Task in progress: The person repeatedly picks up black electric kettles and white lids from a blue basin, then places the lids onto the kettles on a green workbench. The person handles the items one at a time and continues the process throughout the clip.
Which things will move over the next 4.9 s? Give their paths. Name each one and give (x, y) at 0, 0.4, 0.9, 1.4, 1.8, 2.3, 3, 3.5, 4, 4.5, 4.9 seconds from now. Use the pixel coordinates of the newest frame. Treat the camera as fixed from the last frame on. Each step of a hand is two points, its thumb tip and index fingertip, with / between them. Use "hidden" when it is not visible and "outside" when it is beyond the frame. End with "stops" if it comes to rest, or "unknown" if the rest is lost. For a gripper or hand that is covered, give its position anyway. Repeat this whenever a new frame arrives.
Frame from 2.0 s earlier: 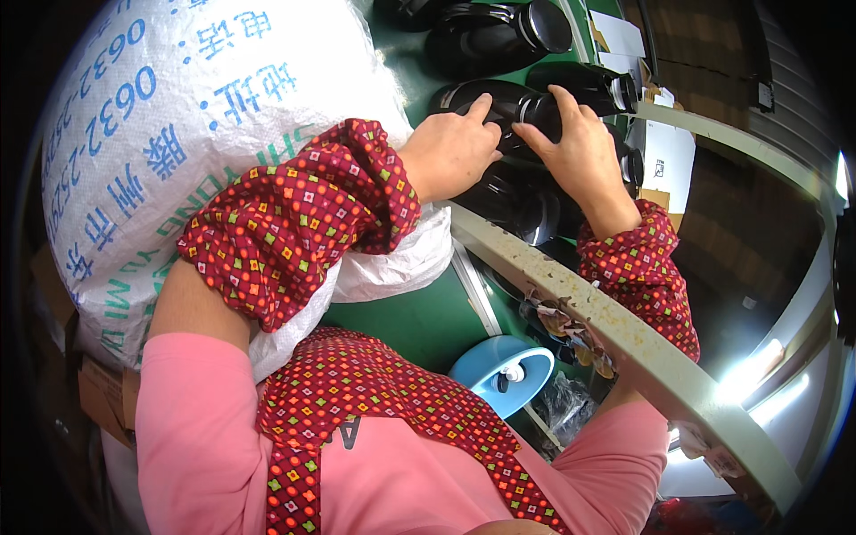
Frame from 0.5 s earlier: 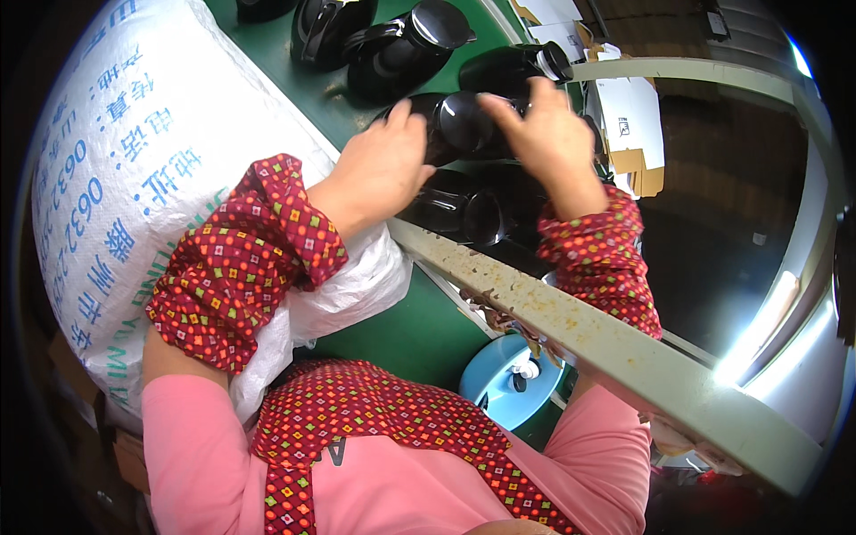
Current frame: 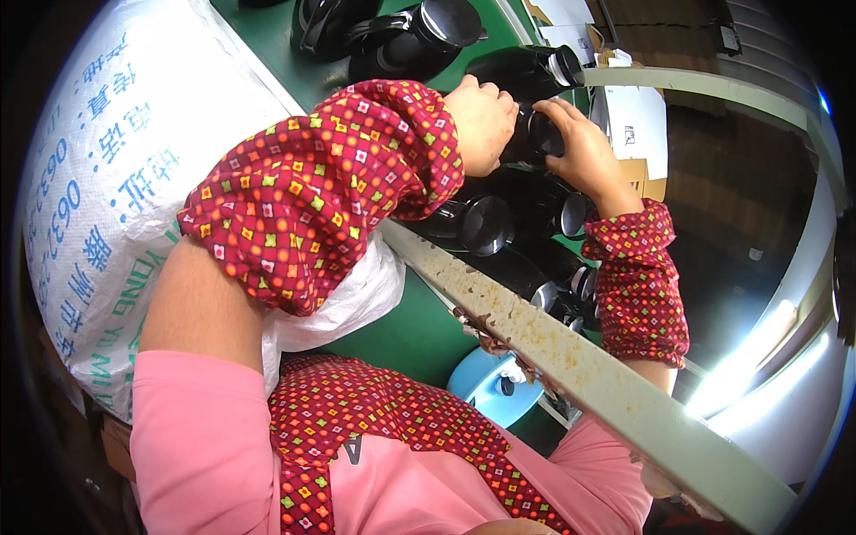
black kettle: (515, 134) (513, 128) (512, 129) (514, 126) (516, 129) (512, 128) (514, 133) (519, 136) (559, 143) stops
left hand: (487, 160)/(502, 107) (484, 157)/(503, 107) (481, 150)/(495, 111) (481, 152)/(497, 109) (483, 153)/(498, 115) (481, 150)/(496, 112) (479, 154)/(495, 118) (481, 156)/(499, 116) (559, 138)/(547, 82) (550, 150)/(521, 113) (550, 152)/(517, 122)
right hand: (554, 152)/(538, 106) (519, 131)/(558, 86) (535, 139)/(575, 117) (529, 151)/(560, 96) (533, 138)/(560, 114) (526, 143)/(557, 97) (533, 160)/(552, 104) (526, 146)/(561, 121) (567, 47)/(588, 87) (552, 92)/(562, 53) (568, 98)/(587, 79)

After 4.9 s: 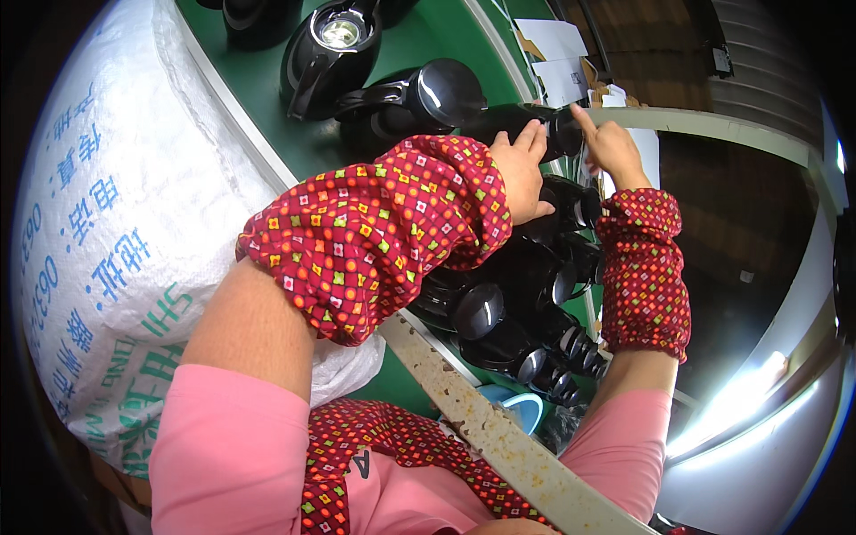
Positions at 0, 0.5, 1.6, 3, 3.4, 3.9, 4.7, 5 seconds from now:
black kettle: (559, 205) (559, 205) (545, 203) (545, 204) (542, 205) (543, 207) (540, 210) (578, 233)
black kettle: (519, 127) (525, 137) (524, 155) (524, 155) (524, 155) (524, 155) (524, 155) (535, 158)
left hand: (547, 210)/(513, 177) (553, 211)/(516, 180) (547, 255)/(547, 240) (545, 255)/(543, 246) (544, 257)/(541, 248) (545, 258)/(546, 249) (545, 261)/(546, 248) (542, 274)/(537, 252)
right hand: (565, 148)/(583, 125) (551, 133)/(588, 141) (590, 233)/(587, 195) (588, 245)/(585, 194) (573, 219)/(594, 216) (581, 224)/(605, 205) (575, 219)/(598, 223) (573, 150)/(575, 154)

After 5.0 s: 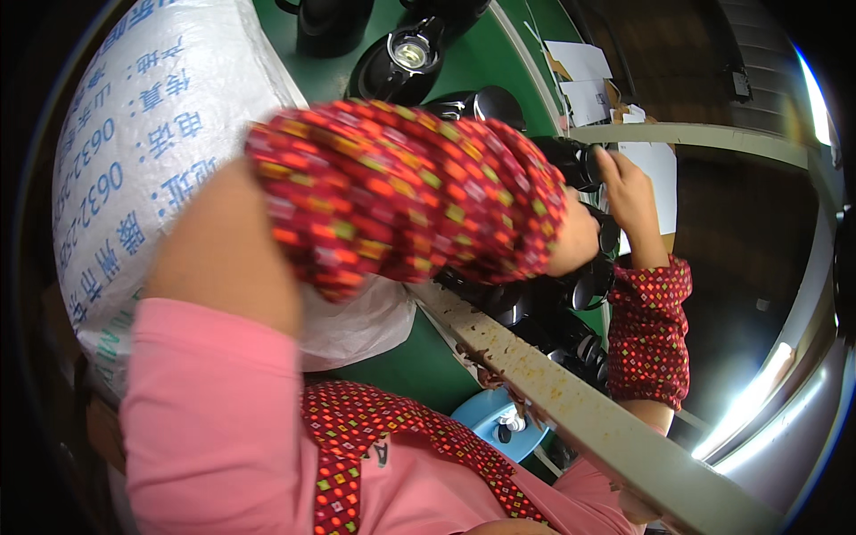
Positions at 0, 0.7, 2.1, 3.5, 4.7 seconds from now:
blue plastic basin: (502, 423) (502, 423) (502, 423) (511, 436) (515, 435)
black kettle: (475, 110) (470, 166) (480, 165) hidden (492, 245)
left hand: (563, 266)/(559, 246) (421, 177)/(452, 134) (431, 182)/(464, 137) (144, 303)/(106, 287) (221, 404)/(213, 395)
right hand: (595, 151)/(598, 158) (525, 170)/(497, 122) (509, 174)/(536, 124) (516, 429)/(512, 427) (482, 483)/(476, 469)

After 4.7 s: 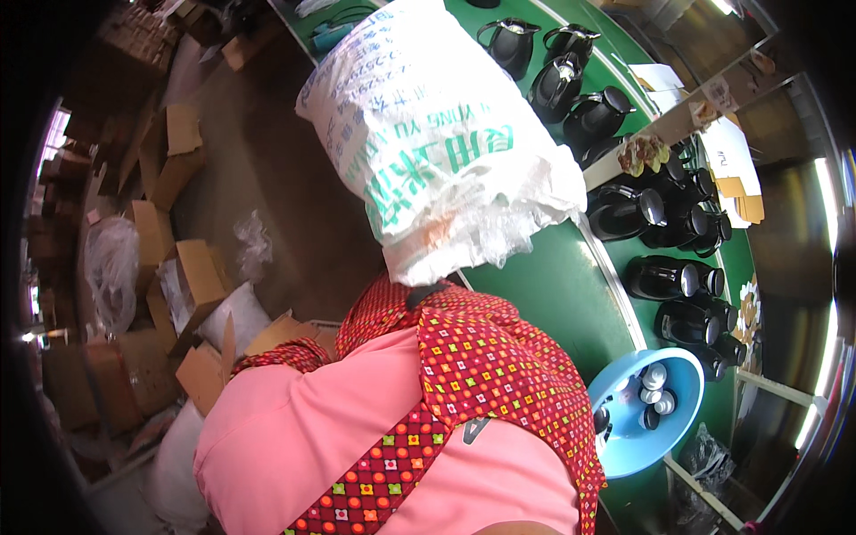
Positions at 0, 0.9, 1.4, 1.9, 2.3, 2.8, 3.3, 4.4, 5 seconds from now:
white woven sack: (435, 140) (440, 137) (495, 205) (579, 244) (573, 245) (617, 210) stops
blue plastic basin: (642, 412) (583, 403) (549, 432) (560, 472) (578, 456) (596, 269) (516, 125) (410, 122) (410, 122)
black and white kettle lid: hidden hidden hidden hidden hidden hidden hidden (494, 123) (658, 163)
left hand: (348, 321)/(340, 319) (376, 160)/(419, 109) (485, 162)/(492, 158) (634, 279)/(635, 271) (595, 304)/(618, 275) (504, 192)/(549, 184) (451, 117)/(459, 109) (461, 137)/(472, 113) (430, 153)/(430, 134)
right hand: (602, 464)/(597, 451) (532, 461)/(537, 457) (495, 468)/(496, 467) (498, 490)/(499, 491) (512, 487)/(515, 481) (602, 396)/(611, 394) (558, 180)/(559, 179) (472, 136)/(478, 125) (644, 160)/(663, 171)

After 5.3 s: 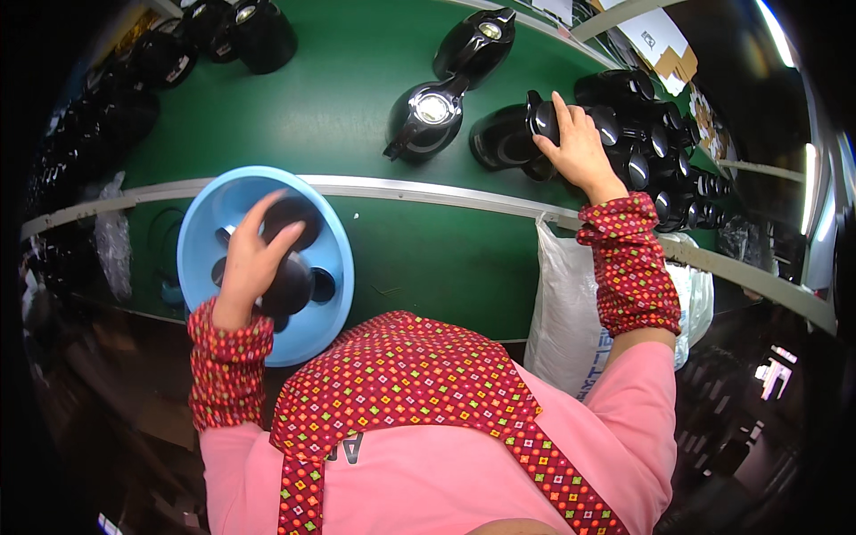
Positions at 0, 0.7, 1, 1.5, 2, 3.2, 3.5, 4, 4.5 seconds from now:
black kettle: (512, 136) (512, 136) (512, 136) (511, 138) (509, 134) (462, 126) stops
black kettle: (473, 47) (473, 47) (473, 47) (473, 47) (473, 47) (500, 61) (503, 66) (508, 66) (500, 68)
black and white kettle lid: (546, 123) (542, 123) (552, 124) (568, 131) (562, 126) (531, 130) stops
black and white kettle lid: (285, 284) (394, 146) (383, 160) (421, 115) stops
black and white kettle lid: (292, 222) (445, 106) hidden hidden hidden (528, 41) (536, 46) (533, 45) (543, 32)
left hand: (295, 227)/(285, 196) (434, 95)/(418, 86) (459, 102)/(443, 82) (504, 179)/(531, 164) (507, 182)/(524, 167) (494, 89)/(485, 87) (499, 92)/(482, 101) (497, 94)/(480, 100) (467, 77)/(456, 71)
right hand: (538, 138)/(556, 97) (565, 144)/(525, 108) (551, 140)/(559, 91) (576, 152)/(572, 101) (532, 130)/(585, 128) (533, 60)/(495, 19) (521, 46)/(530, 8) (526, 64)/(510, 23) (480, 81)/(513, 33)

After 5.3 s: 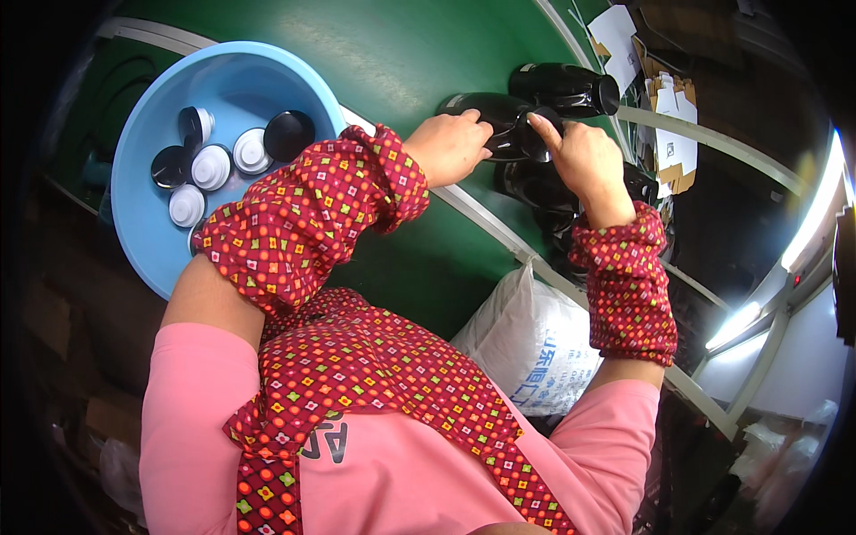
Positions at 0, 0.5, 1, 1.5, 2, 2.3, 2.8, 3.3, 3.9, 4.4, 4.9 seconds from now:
blue plastic basin: (225, 170) (225, 170) (225, 170) (225, 170) (300, 125) (358, 114) (373, 134) stops
black kettle: (498, 127) (498, 125) (493, 118) (484, 117) (524, 116) (524, 116) (524, 116) (524, 116) hidden hidden hidden
black and white kettle lid: (543, 134) (539, 133) (537, 119) (529, 111) (560, 125) (560, 125) (560, 125) (560, 125) hidden hidden hidden
black and white kettle lid: hidden hidden hidden hidden (369, 105) (432, 116) (414, 117) (459, 55) outside outside outside
black and white kettle lid: hidden hidden hidden hidden hidden hidden (386, 89) (392, 131) (303, 13) hidden hidden
left hand: (483, 152)/(473, 140) (482, 147)/(470, 134) (480, 134)/(468, 121) (430, 141)/(425, 93) (225, 93)/(221, 79) (297, 106)/(300, 45) (368, 134)/(404, 90) (374, 151)/(394, 144) (288, 19)/outside unknown
right hand: (529, 137)/(570, 114) (517, 153)/(532, 100) (507, 123)/(543, 95) (511, 112)/(550, 111) (316, 160)/(324, 101) (392, 154)/(393, 128) (378, 158)/(393, 127) (433, 97)/(438, 77) outside outside outside

